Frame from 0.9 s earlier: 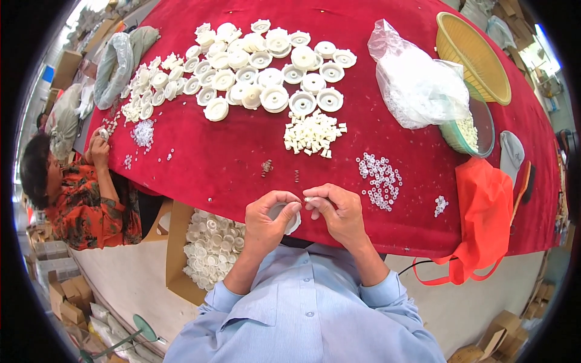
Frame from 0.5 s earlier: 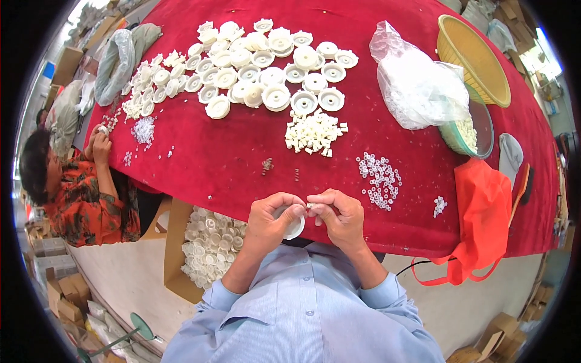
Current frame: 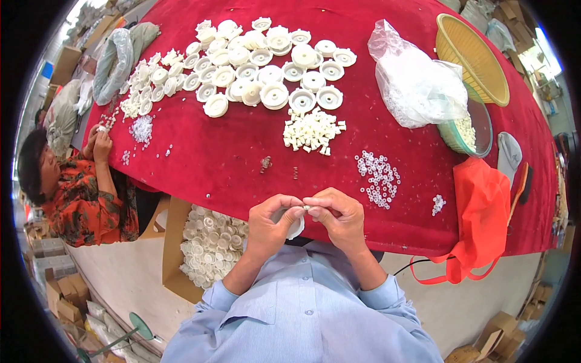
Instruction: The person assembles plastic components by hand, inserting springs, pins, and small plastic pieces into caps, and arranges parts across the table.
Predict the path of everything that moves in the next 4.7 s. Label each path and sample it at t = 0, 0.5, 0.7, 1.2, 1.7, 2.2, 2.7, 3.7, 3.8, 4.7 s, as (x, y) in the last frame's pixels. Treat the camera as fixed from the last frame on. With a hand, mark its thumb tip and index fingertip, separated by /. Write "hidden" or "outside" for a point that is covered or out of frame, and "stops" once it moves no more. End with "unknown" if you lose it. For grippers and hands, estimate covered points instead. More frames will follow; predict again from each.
white round plastic cap: (291, 224) (291, 227) (295, 228) (312, 231) (310, 195) (324, 204) (329, 199) (335, 206) (335, 206) (326, 215)
small white plastic pin: (307, 208) hidden hidden hidden (361, 216) (362, 217) (372, 216) hidden hidden hidden
left hand: (301, 208)/(301, 206) (301, 204)/(302, 209) (305, 205)/(307, 215) (332, 211)/(326, 214) (309, 192)/(315, 179) (330, 204)/(328, 194) (328, 198)/(330, 194) (329, 211)/(332, 199) (329, 212)/(332, 200) (327, 215)/(328, 206)
right hand: (311, 206)/(307, 198) (315, 215)/(315, 210) (317, 223)/(318, 217) (334, 232)/(339, 226) (360, 216)/(363, 215) (363, 218)/(365, 218) (370, 220)/(376, 217) (342, 210)/(352, 196) (343, 209)/(355, 193) (360, 219)/(364, 206)

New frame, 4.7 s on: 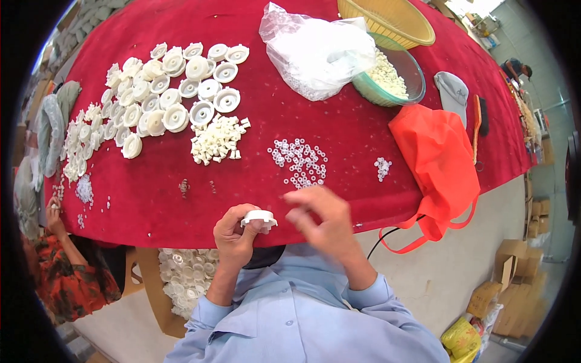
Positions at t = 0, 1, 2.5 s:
white round plastic cap: (259, 220) (258, 233) (257, 242)
small translucent plastic washer: hidden (280, 219) (258, 229)
left hand: (260, 219)/(257, 209) (257, 227)/(254, 221) (256, 231)/(254, 225)
right hand: (294, 212)/(292, 198) (285, 220)/(284, 216) (263, 234)/(260, 229)

